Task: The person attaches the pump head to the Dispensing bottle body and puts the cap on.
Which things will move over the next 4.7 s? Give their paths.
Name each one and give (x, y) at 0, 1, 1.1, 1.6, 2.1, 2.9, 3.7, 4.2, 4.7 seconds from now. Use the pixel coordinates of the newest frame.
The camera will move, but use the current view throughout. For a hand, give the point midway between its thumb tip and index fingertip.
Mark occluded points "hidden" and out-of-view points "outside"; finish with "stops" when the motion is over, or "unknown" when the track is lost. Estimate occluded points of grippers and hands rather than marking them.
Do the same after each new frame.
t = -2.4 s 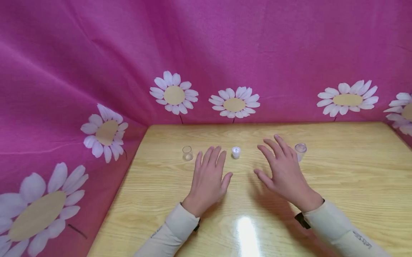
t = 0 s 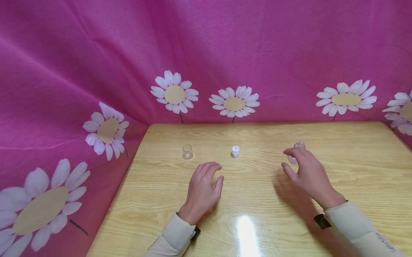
clear plastic bottle body: (296, 151) (297, 152) (297, 152) (296, 153) (296, 153) (291, 150) (282, 150) (264, 156) (260, 158)
right hand: (284, 158) (296, 148) (294, 148) (293, 149) (293, 150) (287, 146) (277, 146) (260, 153) (257, 155)

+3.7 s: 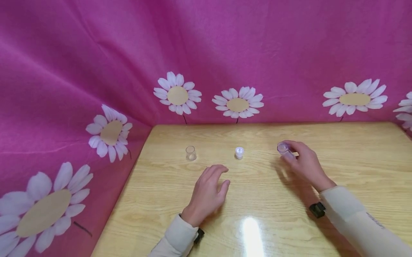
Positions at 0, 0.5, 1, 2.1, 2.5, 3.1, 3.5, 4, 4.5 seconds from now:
clear plastic bottle body: (287, 152) (268, 158) (264, 160) (264, 160) (263, 160) (262, 160) (262, 159) (262, 158) (260, 156)
white pump head: (239, 153) (239, 153) (239, 153) (239, 153) (239, 152) (240, 151) (238, 151) (232, 148) (229, 151)
left hand: (230, 173) (230, 173) (231, 171) (238, 149) (239, 146) (242, 151) (241, 151) (237, 147) (234, 150)
right hand: (281, 148) (264, 155) (260, 157) (259, 157) (259, 157) (258, 157) stops

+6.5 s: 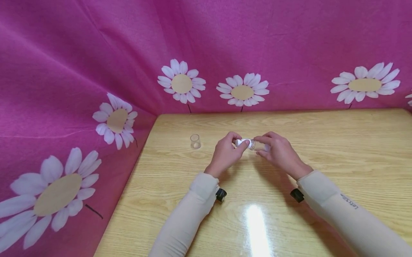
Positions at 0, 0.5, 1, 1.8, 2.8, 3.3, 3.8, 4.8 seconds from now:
clear plastic bottle body: (260, 146) (259, 147) (258, 147) (256, 149) (255, 150) stops
white pump head: (244, 143) (243, 145) (244, 144) (241, 146) (240, 148) stops
left hand: (246, 139) (246, 142) (243, 135) (243, 145) (241, 147) (238, 141) (236, 149) (239, 151)
right hand: (255, 145) (255, 146) (254, 146) (252, 148) (251, 150) stops

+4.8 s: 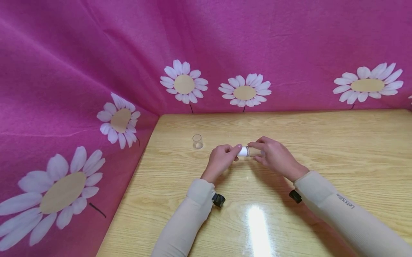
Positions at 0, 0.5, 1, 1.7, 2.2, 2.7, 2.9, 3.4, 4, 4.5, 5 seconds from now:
clear plastic bottle body: (256, 152) (256, 152) (255, 152) (254, 152) (258, 148) (250, 138) (250, 136) (246, 133) stops
white pump head: (242, 151) (240, 150) (241, 151) (241, 151) (245, 142) (243, 127) (244, 122) (245, 121) stops
left hand: (241, 151) (242, 150) (240, 144) (240, 150) (236, 138) (231, 142) (230, 144) (227, 145) (212, 138) (197, 140) (199, 140)
right hand: (251, 151) (251, 151) (251, 151) (250, 151) (254, 146) (248, 135) (246, 130) stops

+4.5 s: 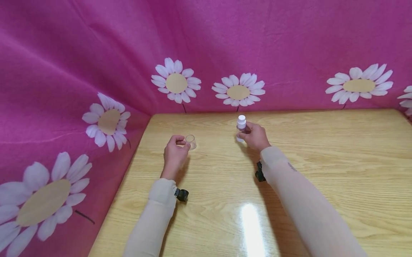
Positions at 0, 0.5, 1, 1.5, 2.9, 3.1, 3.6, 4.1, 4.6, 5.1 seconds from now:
clear plastic cap: (191, 142) (191, 142) (189, 139) (188, 139) (211, 121) (215, 120) (218, 114) (232, 111) (236, 113) (239, 117)
left hand: (190, 141) (192, 141) (196, 141) (194, 139) (215, 122) (218, 119) (219, 113) (231, 110) (239, 111) (242, 116)

